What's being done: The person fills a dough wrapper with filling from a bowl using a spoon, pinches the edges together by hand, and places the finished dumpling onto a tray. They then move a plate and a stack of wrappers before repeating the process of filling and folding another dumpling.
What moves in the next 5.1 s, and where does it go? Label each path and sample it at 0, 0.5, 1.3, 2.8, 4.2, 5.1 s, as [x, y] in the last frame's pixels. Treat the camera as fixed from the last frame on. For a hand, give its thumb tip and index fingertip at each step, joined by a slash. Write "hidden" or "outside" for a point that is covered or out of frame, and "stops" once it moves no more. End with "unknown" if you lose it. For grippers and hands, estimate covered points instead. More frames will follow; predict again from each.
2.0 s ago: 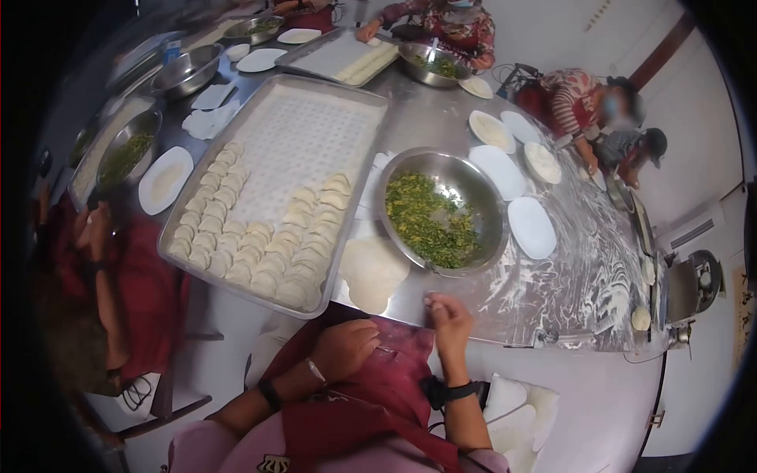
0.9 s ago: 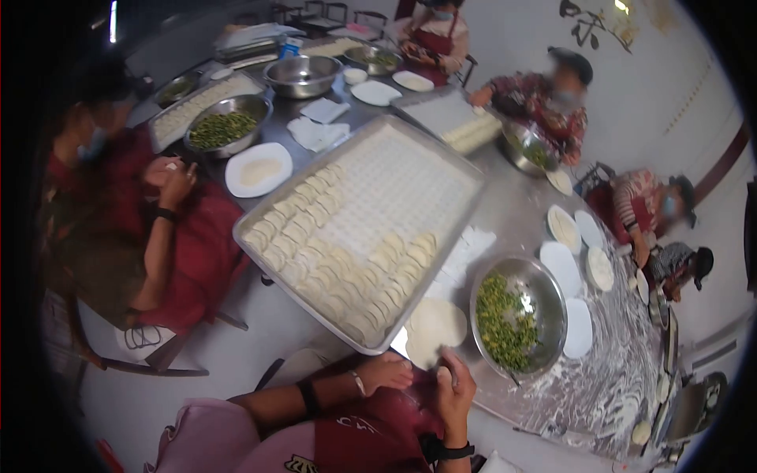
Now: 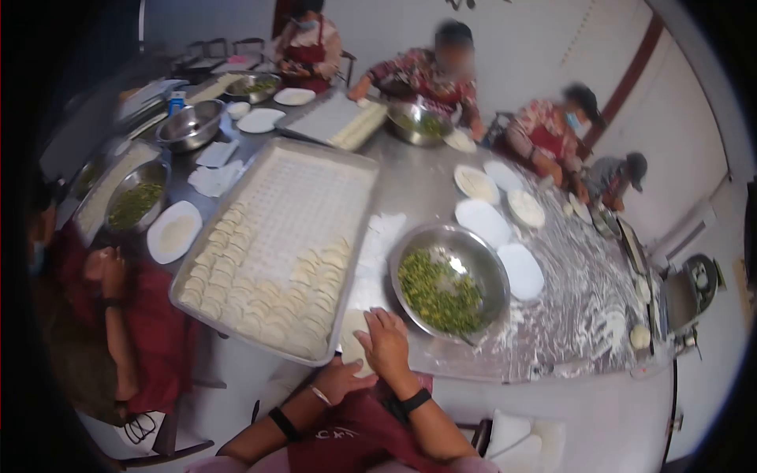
round dough wrapper (dumpling): [357, 343] [363, 359] [351, 373] [365, 385] [399, 306] [413, 284]
flat metal filling spoon: [466, 339] [466, 339] [466, 339] [466, 339] [454, 290] [467, 284]
left hand: [360, 362]/[368, 357] [361, 365]/[370, 362] [348, 377]/[356, 372] [366, 382]/[375, 378] [401, 309]/[403, 298] [403, 271]/[417, 267]
right hand: [360, 332]/[368, 316] [400, 357]/[403, 344] [395, 377]/[395, 367] [445, 358]/[445, 359] [476, 284]/[471, 285] [491, 285]/[484, 283]

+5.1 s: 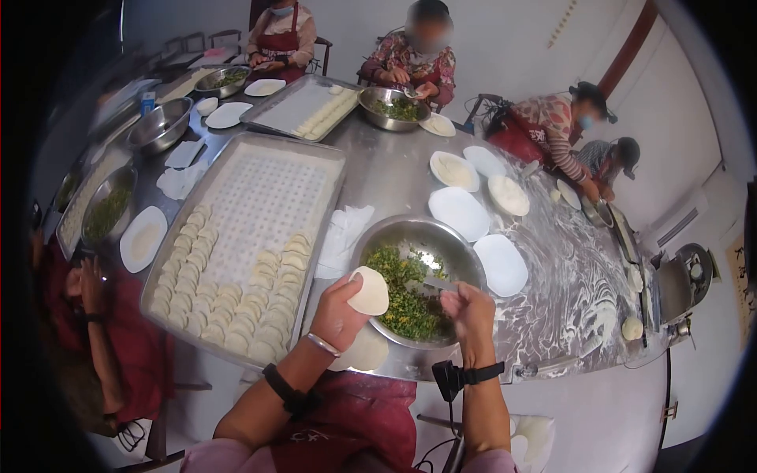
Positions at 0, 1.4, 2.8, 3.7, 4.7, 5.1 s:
round dough wrapper (dumpling): [369, 291] [398, 302] [390, 306] [389, 315] [367, 345] [353, 357]
flat metal filling spoon: [438, 284] [433, 310] [431, 316] [432, 316] [423, 341] [419, 352]
left hand: [357, 277]/[374, 271] [394, 300]/[403, 284] [386, 303]/[395, 288] [391, 323]/[397, 300] [367, 356]/[377, 331] [355, 374]/[364, 341]
right hand: [464, 287]/[456, 283] [462, 307]/[455, 306] [470, 311]/[461, 309] [467, 312]/[459, 310] [365, 358]/[382, 322] [355, 356]/[373, 318]

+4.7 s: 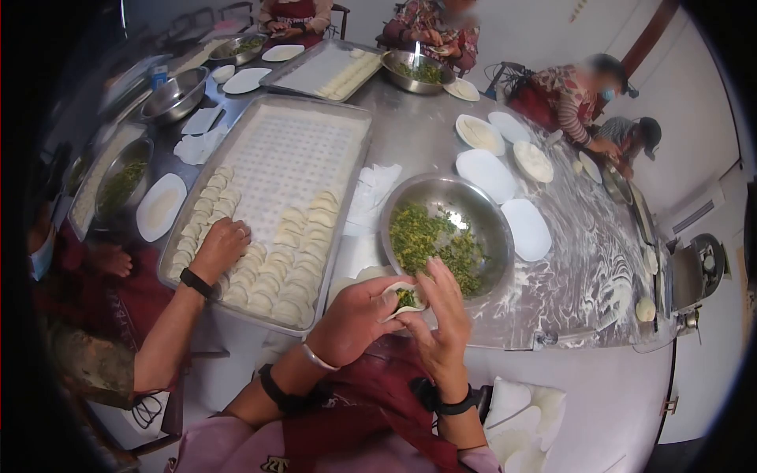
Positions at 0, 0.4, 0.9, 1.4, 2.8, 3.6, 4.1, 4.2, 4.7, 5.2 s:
round dough wrapper (dumpling): [403, 299] [388, 311] [385, 312] [376, 303] [365, 308] [367, 314] [368, 323] [367, 323] [361, 324] [362, 316]
left hand: [405, 310]/[413, 285] [392, 329]/[401, 295] [382, 318]/[385, 286] [369, 307]/[378, 286] [360, 312]/[366, 288] [365, 320]/[372, 298] [362, 328]/[369, 301] [361, 328]/[369, 301] [350, 327]/[362, 287] [359, 330]/[364, 300]
right hand: [400, 313]/[421, 274] [390, 311]/[410, 271] [392, 318]/[399, 301] [386, 312]/[398, 285] [372, 312]/[377, 295] [375, 318]/[377, 305] [367, 328]/[371, 309] [366, 327]/[369, 313] [359, 328]/[361, 308] [367, 321]/[369, 309]

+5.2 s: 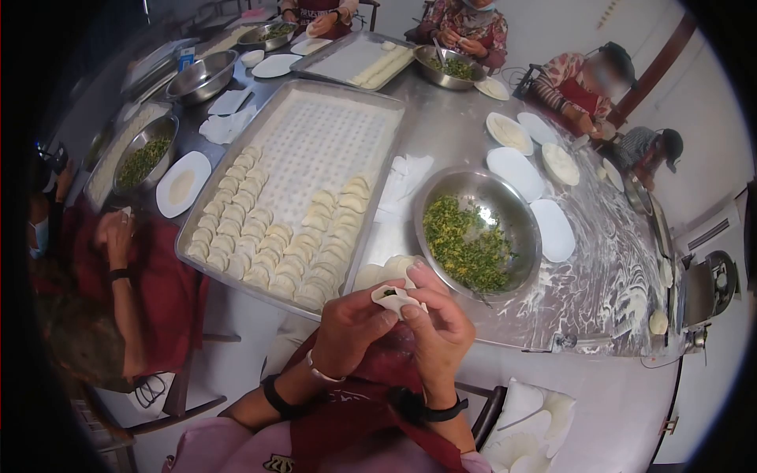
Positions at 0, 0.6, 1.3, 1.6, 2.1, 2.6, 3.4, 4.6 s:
round dough wrapper (dumpling): [397, 300] [398, 304] [395, 314] [397, 326] [393, 323] [393, 332] [379, 328] [386, 312]
left hand: [393, 316]/[399, 285] [395, 317]/[403, 283] [396, 323]/[402, 283] [396, 330]/[405, 282] [390, 327]/[397, 288] [388, 334]/[400, 308] [380, 338]/[393, 309] [369, 311]/[393, 285]
right hand: [403, 306]/[406, 293] [399, 311]/[406, 288] [391, 316]/[396, 295] [388, 326]/[389, 308] [388, 319]/[390, 310] [379, 335]/[379, 317] [371, 336]/[372, 307] [388, 314]/[396, 297]

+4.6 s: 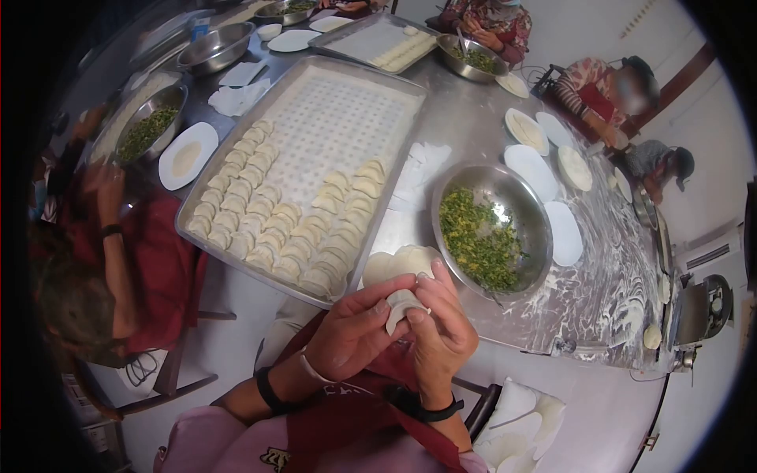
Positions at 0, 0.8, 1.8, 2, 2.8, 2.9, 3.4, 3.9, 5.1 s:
round dough wrapper (dumpling): [403, 307] [392, 321] [364, 318] [364, 318] [360, 335] [360, 336] [364, 316] [364, 309] [294, 185]
left hand: [386, 305]/[412, 280] [376, 301]/[409, 296] [347, 314]/[375, 297] [365, 330]/[379, 298] [361, 333]/[374, 309] [361, 331]/[372, 305] [364, 328]/[372, 304] [351, 308]/[376, 296] [293, 196]/[303, 176]
right hand: [405, 310]/[416, 293] [395, 323]/[397, 304] [366, 316]/[368, 307] [364, 315]/[366, 306] [354, 321]/[355, 311] [351, 324]/[352, 307] [352, 321]/[352, 304] [355, 310]/[357, 280] [442, 325]/[431, 316]

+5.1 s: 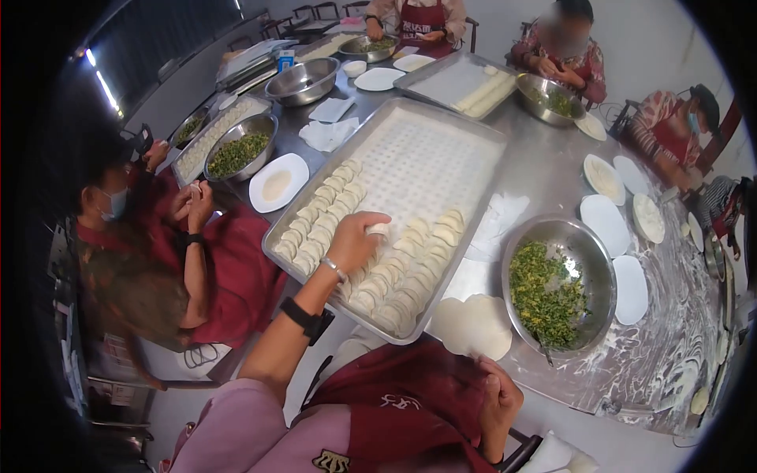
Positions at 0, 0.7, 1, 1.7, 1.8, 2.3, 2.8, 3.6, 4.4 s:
round dough wrapper (dumpling): [377, 229] [387, 239] [388, 241] [378, 250] [381, 248] [380, 239] stops
flat metal filling spoon: [545, 352] [545, 352] [545, 352] [545, 352] [545, 352] [545, 352] [545, 352] [545, 352] [587, 317]
round dough wrapper: [480, 328] [480, 328] [480, 328] [480, 328] [480, 328] [480, 328] [466, 332] [477, 348] [512, 302]
left hand: [376, 238]/[386, 221] [380, 239]/[394, 236] [378, 236]/[392, 235] [369, 248]/[391, 233] [376, 244]/[394, 236] [403, 280]/[422, 264] [446, 375]/[456, 371] [477, 345]/[491, 339] [507, 316]/[518, 296]
right hand: [491, 374]/[484, 364] [502, 360]/[495, 354] [502, 364]/[495, 358] [509, 369]/[507, 359] [515, 368]/[517, 357] [481, 333]/[494, 320] [483, 331]/[488, 327] [549, 383]/[572, 374] [607, 315]/[607, 316]

